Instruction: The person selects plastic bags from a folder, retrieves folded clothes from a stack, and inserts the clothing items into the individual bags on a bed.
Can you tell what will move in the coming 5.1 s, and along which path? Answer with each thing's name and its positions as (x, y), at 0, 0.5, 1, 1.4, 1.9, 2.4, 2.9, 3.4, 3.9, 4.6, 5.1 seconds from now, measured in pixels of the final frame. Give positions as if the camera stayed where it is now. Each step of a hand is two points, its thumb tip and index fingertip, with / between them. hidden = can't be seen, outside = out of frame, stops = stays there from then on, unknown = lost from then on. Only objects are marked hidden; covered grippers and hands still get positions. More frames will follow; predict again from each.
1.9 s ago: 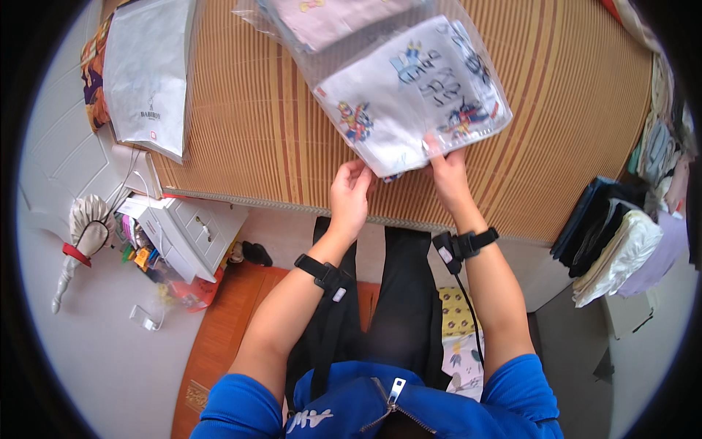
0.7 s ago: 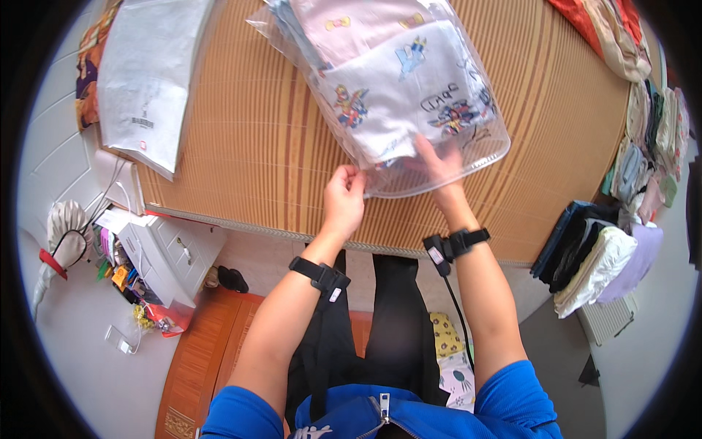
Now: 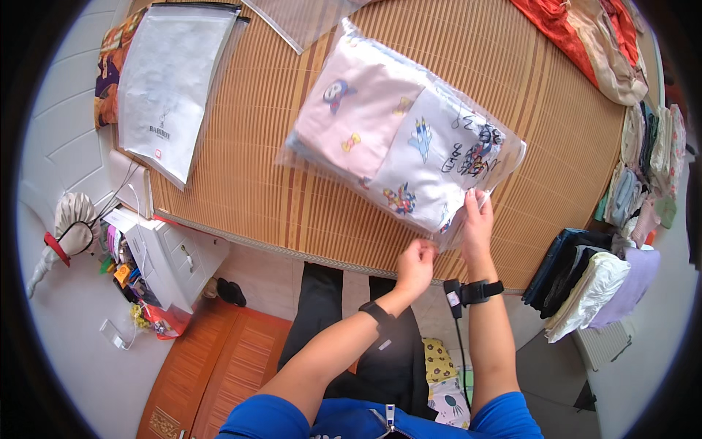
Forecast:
clear zip bag with folded cartoon-print clothes: (401, 137) (413, 141) (367, 193) (352, 192) (357, 196) (361, 192) (365, 193) (369, 191) (362, 189) (354, 190) (355, 190)
left hand: (430, 245)/(431, 244) (357, 88)/(319, 74) (306, 246)/(269, 244) (333, 114)/(337, 93) (391, 119)/(385, 90) (420, 123)/(407, 123) (442, 114)/(439, 112) (436, 116)/(433, 113) (396, 133)/(408, 108) (365, 161)/(367, 133) (368, 156)/(370, 127)
right hand: (472, 192)/(466, 193) (476, 180)/(471, 190) (386, 129)/(391, 130) (373, 109)/(378, 92) (439, 120)/(431, 120) (440, 122)/(432, 122) (438, 121)/(429, 123) (439, 122)/(430, 122) (441, 123)/(440, 121) (372, 160)/(377, 131) (376, 155)/(380, 127)

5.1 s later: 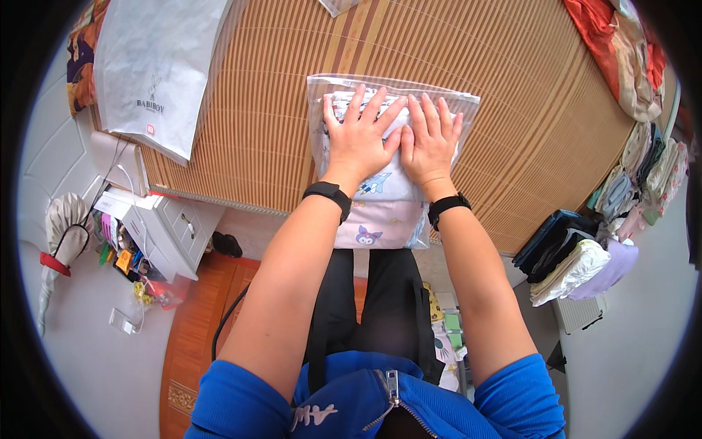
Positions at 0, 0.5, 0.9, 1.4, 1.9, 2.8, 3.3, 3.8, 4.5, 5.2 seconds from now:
left hand: (397, 130)/(402, 101) (395, 125)/(401, 95) (398, 127)/(392, 94) (447, 110)/(436, 72) (437, 96)/(430, 92) (447, 93)/(440, 86) (402, 85)/(394, 79) (371, 89)/(348, 67) (370, 107)/(360, 85) (378, 139)/(357, 104)
right hand: (404, 129)/(410, 101) (402, 123)/(410, 95) (462, 97)/(478, 82) (454, 105)/(458, 108) (466, 102)/(464, 102) (470, 101)/(470, 103) (471, 101)/(471, 100) (393, 92)/(404, 87) (393, 87)/(406, 94) (389, 87)/(401, 96)

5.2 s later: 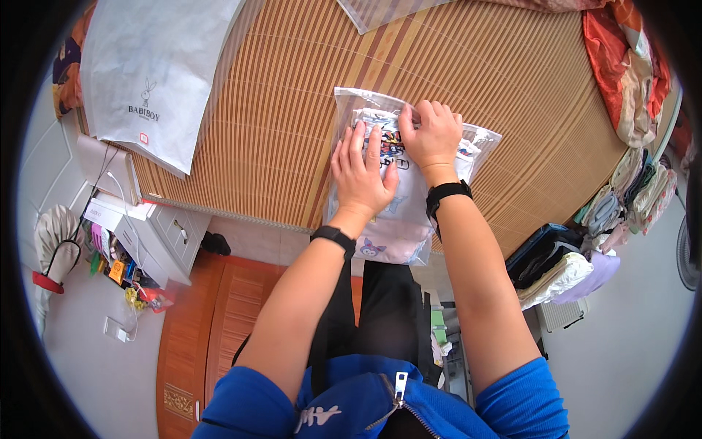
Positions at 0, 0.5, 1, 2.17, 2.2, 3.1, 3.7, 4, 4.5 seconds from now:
left hand: (391, 162)/(375, 127) (389, 141)/(392, 114) (410, 124)/(408, 106) (348, 92)/(350, 86) (347, 91)/(348, 86) (374, 142)/(373, 107) (375, 137)/(367, 107) (392, 140)/(384, 110) (402, 138)/(384, 108)
right hand: (406, 109)/(417, 119) (408, 106)/(418, 117) (441, 126)/(441, 124) (442, 123)/(448, 124) (442, 123)/(448, 124) (405, 165)/(436, 139) (393, 152)/(425, 128) (401, 152)/(430, 128) (406, 150)/(433, 131)

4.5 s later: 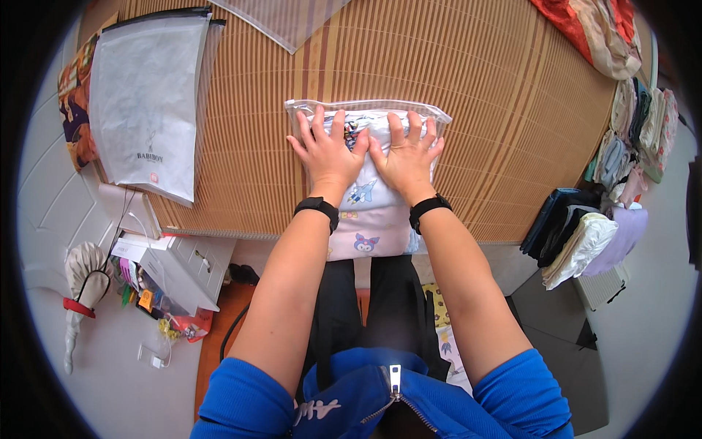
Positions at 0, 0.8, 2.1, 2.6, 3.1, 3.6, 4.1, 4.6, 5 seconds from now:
left hand: (364, 135)/(341, 113) (367, 136)/(343, 113) (349, 131)/(333, 111) (358, 139)/(338, 115) (359, 141)/(337, 116) (358, 136)/(338, 112) (319, 181)/(279, 169) (357, 155)/(319, 144) (358, 154)/(321, 141)
right hand: (372, 145)/(391, 120) (378, 142)/(394, 115) (373, 183)/(398, 160) (374, 186)/(399, 165) (373, 189)/(397, 167) (374, 184)/(401, 163) (386, 180)/(409, 147) (360, 144)/(369, 109) (364, 142)/(374, 107)

